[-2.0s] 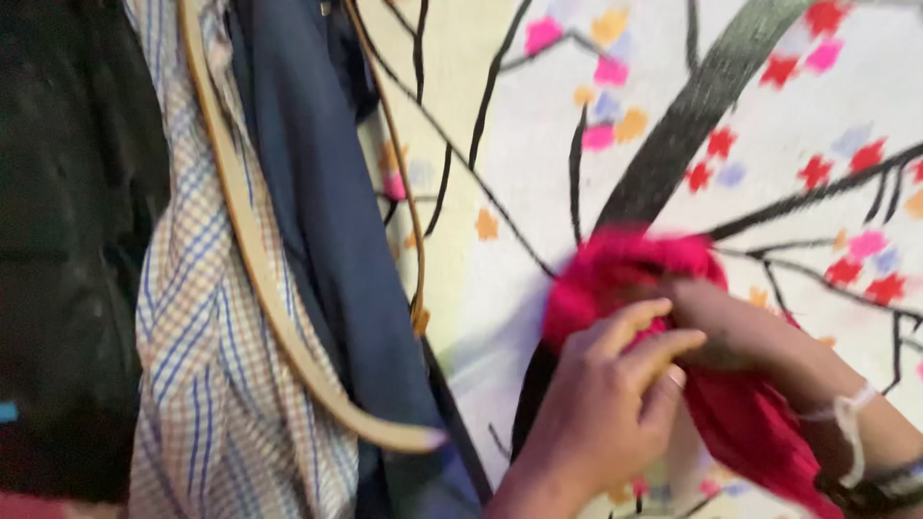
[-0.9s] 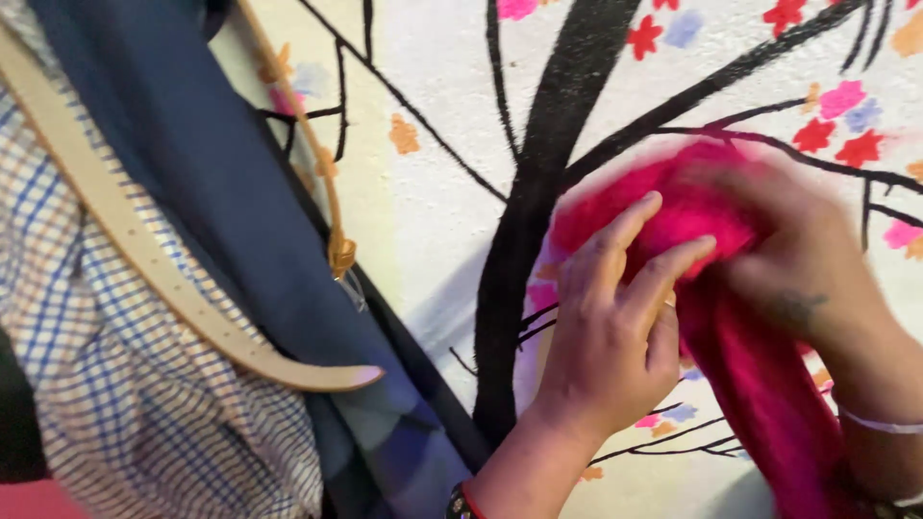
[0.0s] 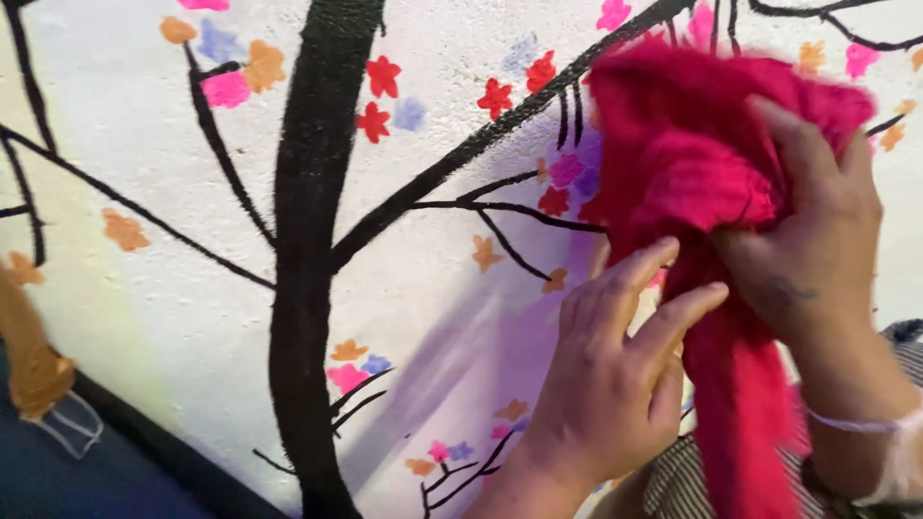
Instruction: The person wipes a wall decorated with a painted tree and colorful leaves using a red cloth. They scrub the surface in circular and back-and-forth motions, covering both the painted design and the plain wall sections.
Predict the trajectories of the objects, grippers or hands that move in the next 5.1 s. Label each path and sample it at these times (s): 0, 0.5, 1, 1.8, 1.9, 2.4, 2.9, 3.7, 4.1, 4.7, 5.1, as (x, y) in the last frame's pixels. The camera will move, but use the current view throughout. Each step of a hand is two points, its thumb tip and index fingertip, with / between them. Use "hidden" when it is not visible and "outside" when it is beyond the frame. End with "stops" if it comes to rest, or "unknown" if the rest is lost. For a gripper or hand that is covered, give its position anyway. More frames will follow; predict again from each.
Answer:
red cloth: (707, 195) (707, 434) (622, 243) (713, 193) (774, 224) (810, 99) outside outside outside outside (818, 237)
left hand: (668, 359)/(710, 293) (659, 375)/(700, 328) (567, 384)/(589, 351) (680, 302)/(720, 274) (717, 292)/(758, 262) (878, 215)/outside (919, 215)/outside outside outside outside outside
right hand: (718, 218)/(762, 121) (669, 361)/(651, 332) (617, 292)/(635, 251) (731, 219)/(737, 158) (791, 233)/(804, 189) (800, 152)/(802, 92) outside outside outside outside (910, 257)/outside

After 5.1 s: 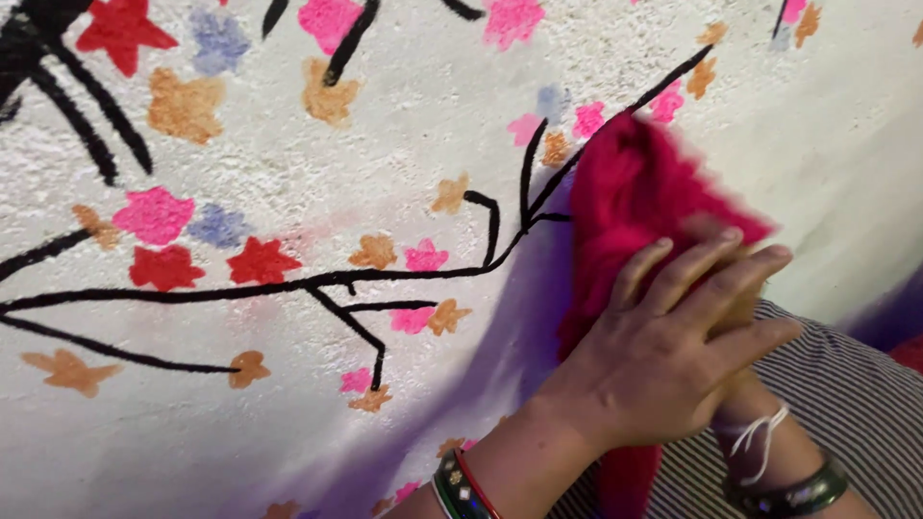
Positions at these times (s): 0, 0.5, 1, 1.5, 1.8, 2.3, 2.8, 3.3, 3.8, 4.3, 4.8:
red cloth: (635, 216) (561, 275) (465, 223) (34, 485) (120, 479) outside outside outside outside hidden hidden
left hand: (724, 362)/(778, 335) (698, 400)/(748, 377) (453, 467)/(467, 402) outside outside unknown
right hand: (724, 238)/(767, 182) (588, 306)/(566, 250) (461, 245)/(485, 190) (64, 473)/outside (121, 506)/(42, 434) outside outside unknown

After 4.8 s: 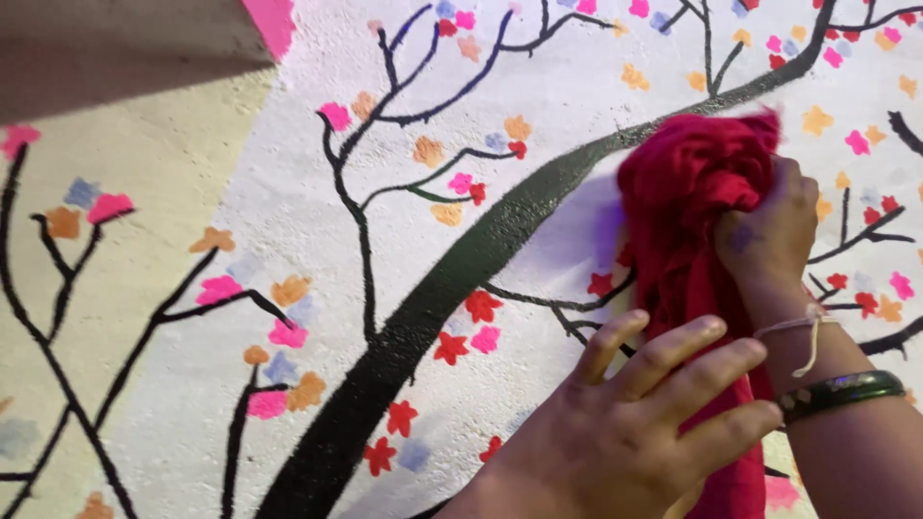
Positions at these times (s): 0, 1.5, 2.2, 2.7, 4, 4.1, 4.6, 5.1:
red cloth: (689, 216) (197, 298) outside outside outside outside outside outside
left hand: (716, 454)/(765, 411) outside/(141, 454) outside outside outside outside outside outside
right hand: (734, 203)/(753, 161) (190, 279)/(111, 221) outside/(175, 506) outside outside outside outside outside

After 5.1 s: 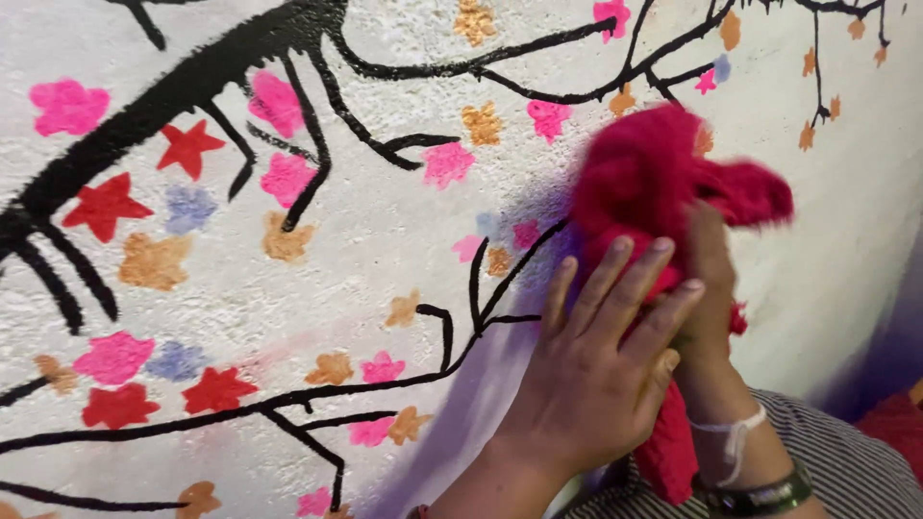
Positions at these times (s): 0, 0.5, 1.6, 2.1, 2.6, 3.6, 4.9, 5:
red cloth: (656, 209) (715, 299) (660, 228) (677, 205) (629, 96) (323, 236) outside outside
left hand: (670, 362)/(693, 284) (668, 347)/(685, 269) (673, 370)/(705, 313) (677, 353)/(717, 289) (593, 291)/(626, 207) (322, 512)/(346, 439) outside unknown
right hand: (647, 248)/(676, 203) (722, 251)/(761, 235) (673, 263)/(693, 225) (670, 244)/(682, 217) (614, 103)/(654, 60) (339, 254)/(331, 187) outside outside

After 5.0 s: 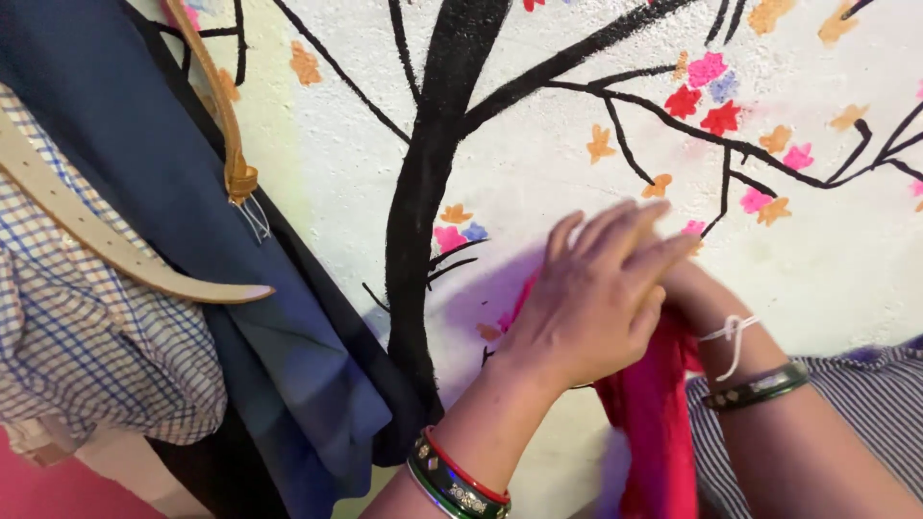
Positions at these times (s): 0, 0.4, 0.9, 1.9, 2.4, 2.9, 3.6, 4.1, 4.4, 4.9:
red cloth: (649, 382) (570, 210) (716, 201) (876, 175) (856, 271) outside outside (878, 257) outside outside
left hand: (652, 291)/(691, 234) (651, 262)/(691, 217) (671, 241)/(668, 161) (823, 151)/(830, 65) (807, 258)/(845, 244) (855, 183)/(917, 124) (839, 178)/outside (807, 230)/(805, 205) outside outside
right hand: (604, 236)/(594, 209) (596, 182)/(585, 146) (732, 188)/(724, 95) (890, 189)/(897, 140) (856, 280)/(847, 261) outside outside outside outside (922, 192)/outside

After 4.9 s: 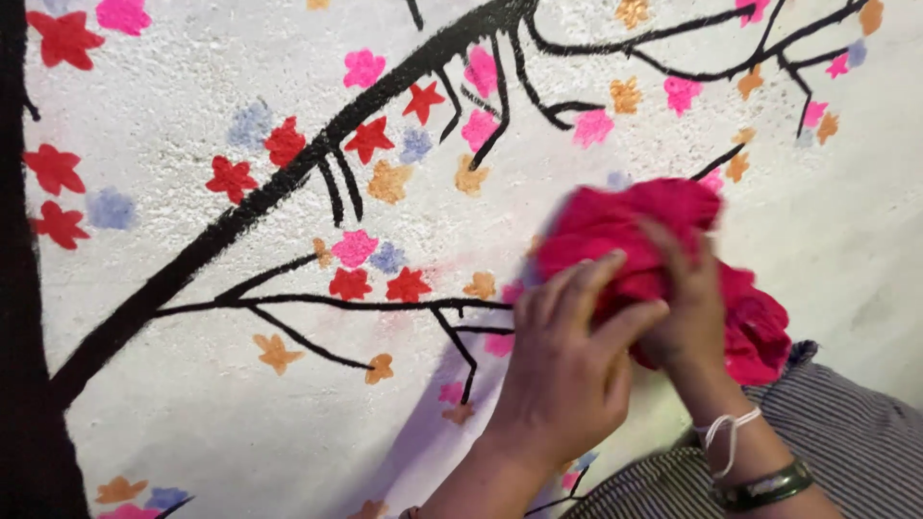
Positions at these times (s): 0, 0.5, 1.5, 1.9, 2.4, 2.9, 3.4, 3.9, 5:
red cloth: (649, 252) (652, 242) (699, 274) (703, 272) (439, 184) outside outside outside outside
left hand: (620, 353)/(651, 306) (643, 391)/(690, 344) (629, 402)/(669, 355) (621, 390)/(657, 330) (474, 359)/(505, 307) (19, 146)/outside outside outside outside
right hand: (632, 303)/(654, 226) (612, 303)/(645, 247) (664, 303)/(707, 246) (669, 281)/(750, 237) (447, 200)/(463, 121) (89, 60)/outside unknown

